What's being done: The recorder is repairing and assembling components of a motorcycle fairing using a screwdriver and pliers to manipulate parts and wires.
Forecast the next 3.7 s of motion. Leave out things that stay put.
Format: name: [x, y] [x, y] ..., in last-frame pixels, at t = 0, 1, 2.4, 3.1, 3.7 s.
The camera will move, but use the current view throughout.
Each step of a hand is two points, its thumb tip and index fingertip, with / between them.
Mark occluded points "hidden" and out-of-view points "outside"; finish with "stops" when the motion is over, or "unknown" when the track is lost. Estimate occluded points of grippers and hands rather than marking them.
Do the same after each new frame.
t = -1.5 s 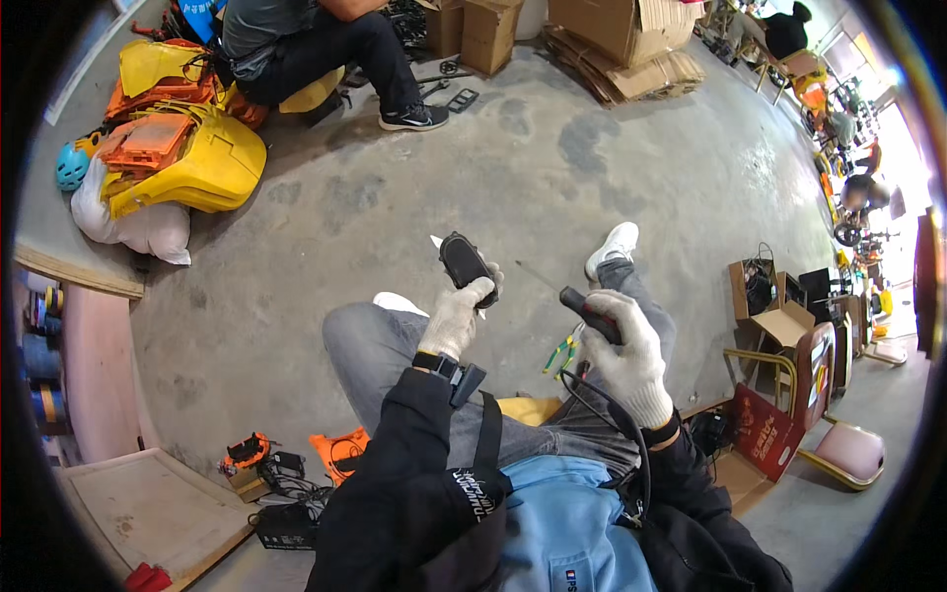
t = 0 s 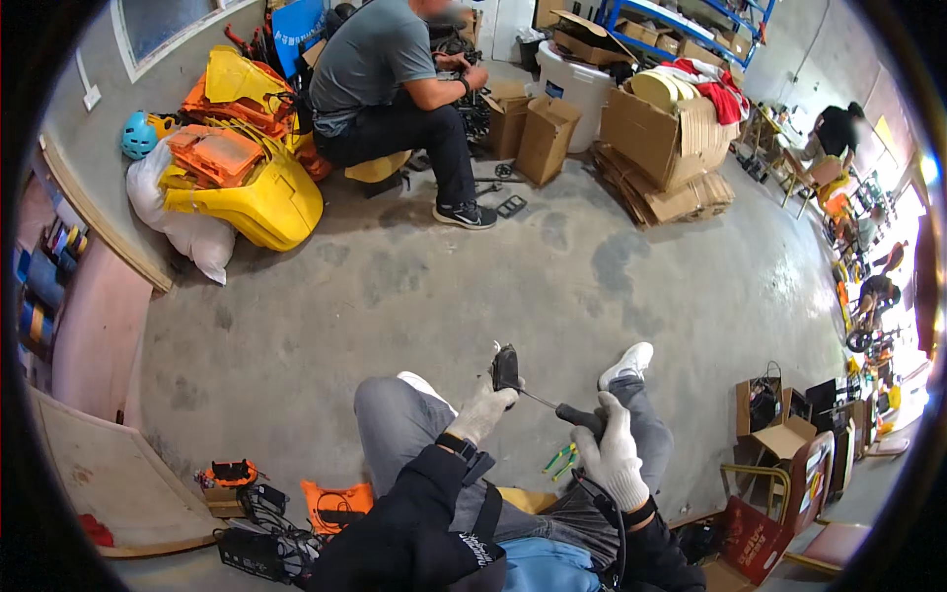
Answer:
black plastic lamp housing: [506, 369] [510, 376] [505, 385] [499, 384] [490, 379]
screwdriver with black and red handle: [567, 411] [566, 416] [563, 417] [558, 419] [583, 399]
left hand: [514, 396]/[518, 380] [521, 378]/[523, 396] [487, 357]/[516, 377] [481, 356]/[511, 375] [469, 353]/[497, 370]
right hand: [583, 433]/[604, 399] [589, 433]/[605, 409] [582, 440]/[596, 410] [573, 441]/[583, 419] [598, 410]/[594, 400]

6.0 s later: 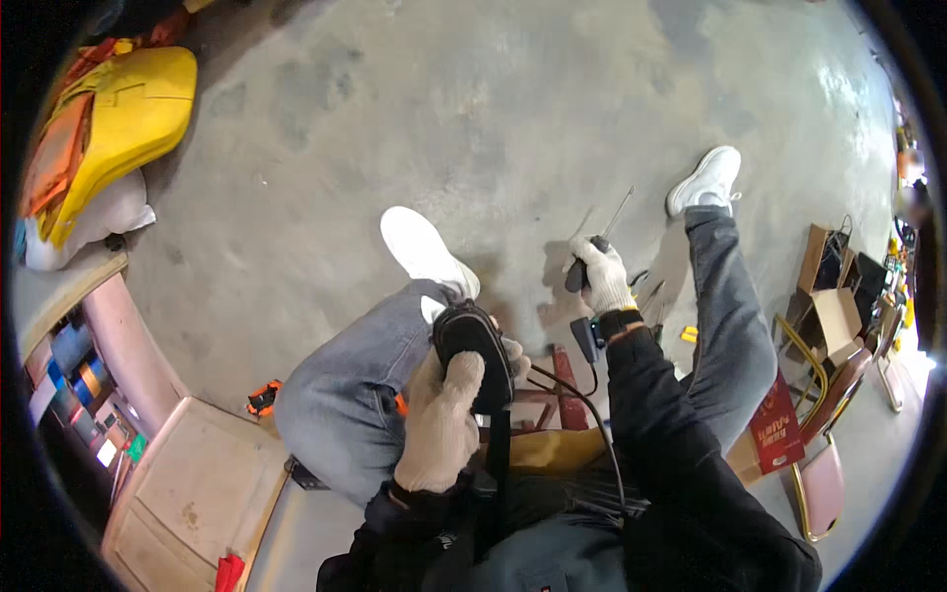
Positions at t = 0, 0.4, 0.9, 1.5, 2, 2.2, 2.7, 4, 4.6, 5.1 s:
black plastic lamp housing: [475, 352] [505, 372] [586, 423] [583, 422] [586, 427] [589, 431] [586, 435] [590, 435] [611, 383] [531, 367]
screwdriver with black and red handle: [599, 244] [630, 350] [664, 420] [656, 415] [663, 423] [670, 429] [670, 432] [663, 425] [651, 389] [666, 400]
left hand: [469, 352]/[484, 328] [514, 388]/[517, 337] [596, 452]/[603, 385] [594, 455]/[603, 388] [598, 457]/[603, 387] [599, 457]/[604, 386] [588, 448]/[605, 391] [610, 442]/[623, 387] [617, 425]/[638, 378] [557, 378]/[563, 327]
right hand: [570, 246]/[566, 245] [573, 362]/[575, 344] [616, 422]/[625, 407] [611, 419]/[622, 407] [620, 432]/[627, 416] [623, 448]/[624, 429] [623, 459]/[620, 430] [621, 458]/[615, 427] [629, 386]/[626, 391] [648, 423]/[650, 385]

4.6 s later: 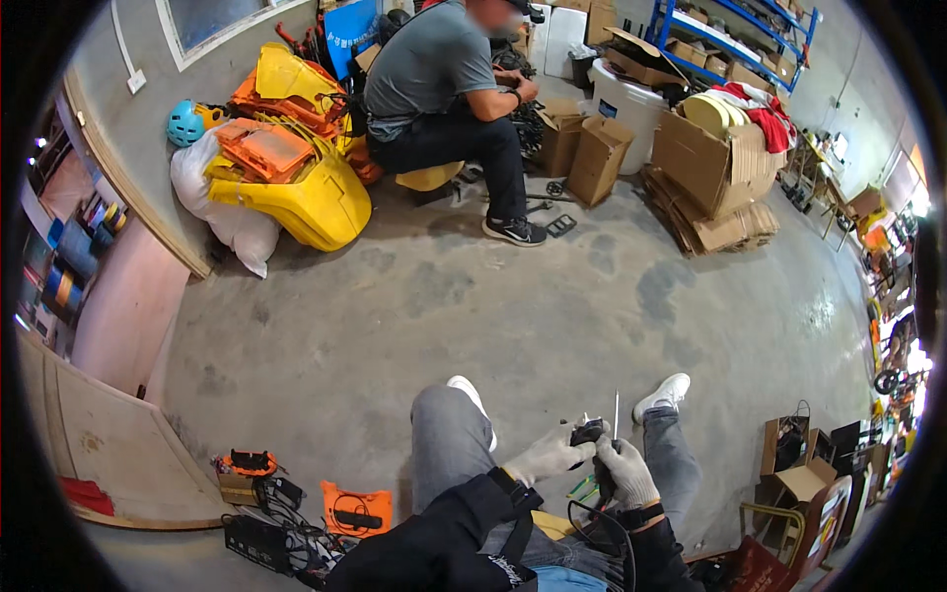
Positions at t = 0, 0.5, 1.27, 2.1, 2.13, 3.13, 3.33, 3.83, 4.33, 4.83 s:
black plastic lamp housing: [589, 434] [549, 406] [533, 394] [532, 396] [532, 397] [539, 396] [540, 399] [537, 407] stops
screwdriver with black and red handle: [614, 445] [623, 445] [602, 433] stops
left hand: [595, 449]/[604, 429] [562, 408]/[567, 389] [545, 400]/[545, 378] [545, 402]/[546, 378] [545, 402]/[546, 378] [544, 410]/[550, 388] [544, 415]/[552, 391] [541, 421]/[548, 398] stops
right hand: [600, 438]/[599, 456] [614, 453]/[613, 442] [612, 469]/[622, 439] [603, 466]/[609, 438] [602, 467]/[609, 438] [616, 449]/[640, 421] [621, 454]/[644, 430] [616, 445]/[645, 416] [615, 450]/[638, 435] [610, 449]/[634, 427]

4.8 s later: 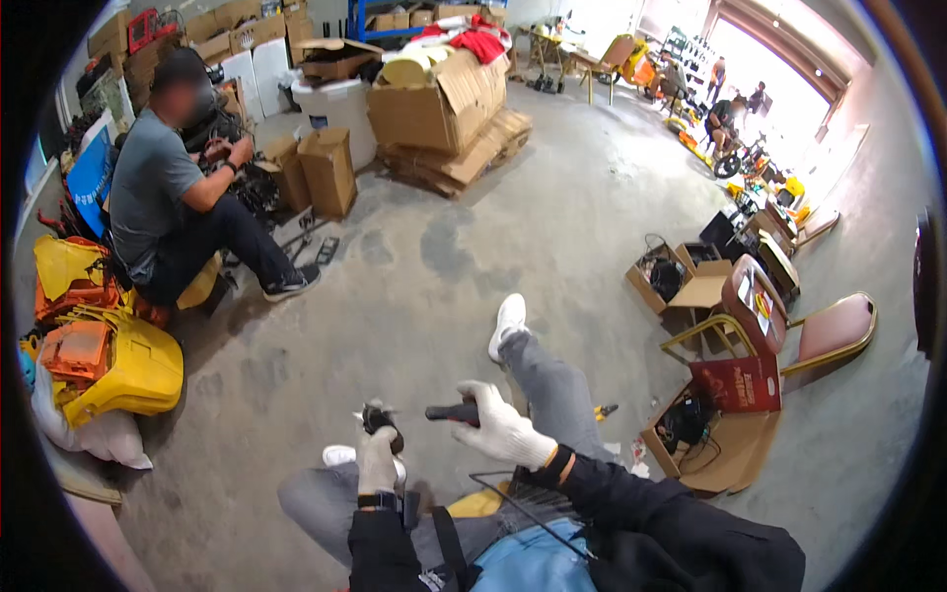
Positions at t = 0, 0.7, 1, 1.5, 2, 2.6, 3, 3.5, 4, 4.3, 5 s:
black plastic lamp housing: [382, 426] [381, 422] [380, 421] [386, 424] [386, 424] [379, 428] [381, 431] [377, 430] [374, 453] [375, 457] [382, 427]
screwdriver with black and red handle: [435, 413] [434, 410] [434, 412] [441, 412] [439, 414] [447, 408] [455, 362] [432, 393] [431, 414] [432, 414] [412, 391]
left hand: [392, 432]/[384, 404] [392, 430]/[378, 400] [392, 430]/[379, 400] [397, 431]/[384, 402] [397, 432]/[384, 404] [386, 422]/[377, 406] [377, 413]/[378, 410] [367, 416]/[378, 420] [370, 443]/[379, 451] [371, 450]/[377, 454] [386, 420]/[386, 415]
right hand: [460, 416]/[467, 384] [462, 419]/[473, 379] [465, 420]/[476, 381] [465, 415]/[479, 387] [464, 429]/[469, 403] [467, 417]/[466, 404] [458, 368]/[450, 367] [419, 398]/[430, 394] [425, 417]/[435, 419] [427, 417]/[436, 419] [393, 404]/[395, 403]

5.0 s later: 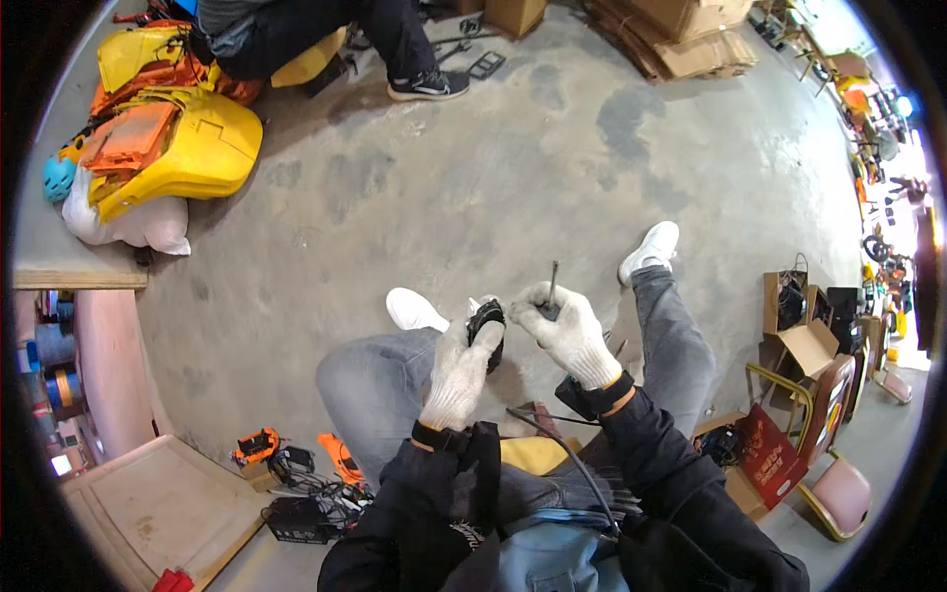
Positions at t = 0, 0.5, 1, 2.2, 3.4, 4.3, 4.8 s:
black plastic lamp housing: [487, 329] [531, 345] [538, 350] [552, 354] [549, 370] stops
screwdriver with black and red handle: [549, 306] [588, 341] [594, 345] [608, 352] [604, 364] stops
left hand: [497, 326]/[497, 313] [545, 355]/[541, 325] [552, 360]/[550, 332] [562, 370]/[568, 338] [564, 378]/[570, 344] stops
right hand: [518, 312]/[518, 309] [556, 348]/[560, 336] [566, 351]/[571, 340] [578, 362]/[581, 357] stops

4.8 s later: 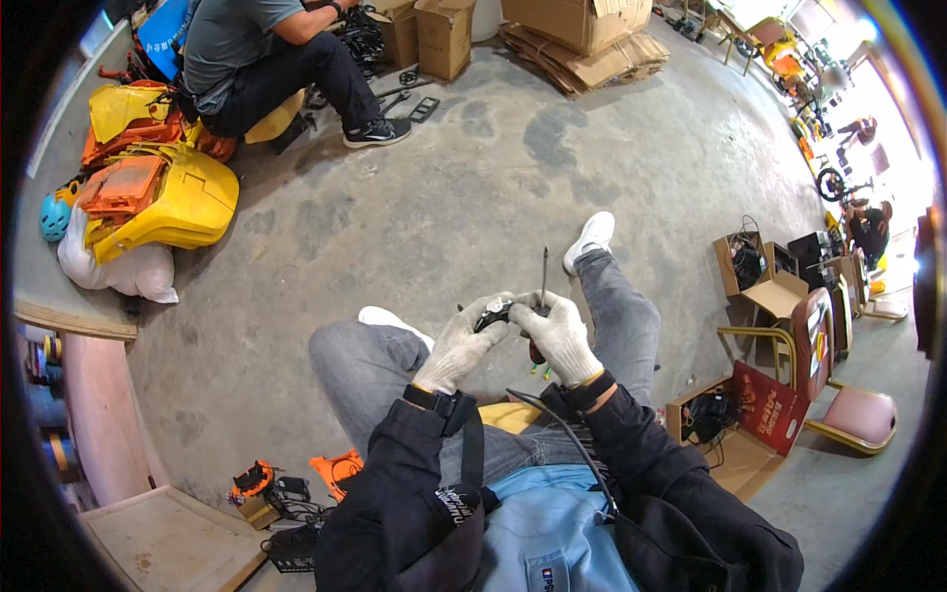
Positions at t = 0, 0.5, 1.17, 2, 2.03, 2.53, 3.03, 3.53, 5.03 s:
black plastic lamp housing: [493, 317] [494, 315] [496, 316] [496, 339] [497, 342] [498, 342] [473, 323] [464, 314] [452, 296]
screwdriver with black and red handle: [542, 308] [539, 309] [545, 305] [541, 308] [539, 311] [540, 313] [554, 294] [535, 306] [532, 325]
left hand: [504, 326]/[506, 298] [505, 324]/[506, 297] [507, 329]/[509, 299] [509, 332]/[518, 305] [509, 334]/[519, 306] [508, 335]/[522, 315] [488, 304]/[487, 293] [483, 296]/[480, 291] [473, 288]/[467, 279]
right hand: [514, 309]/[514, 309] [514, 308]/[517, 307] [518, 308]/[519, 313] [514, 312]/[502, 310] [515, 311]/[497, 311] [515, 307]/[504, 311] [539, 307]/[539, 289] [534, 338]/[538, 300] [556, 358]/[553, 324]

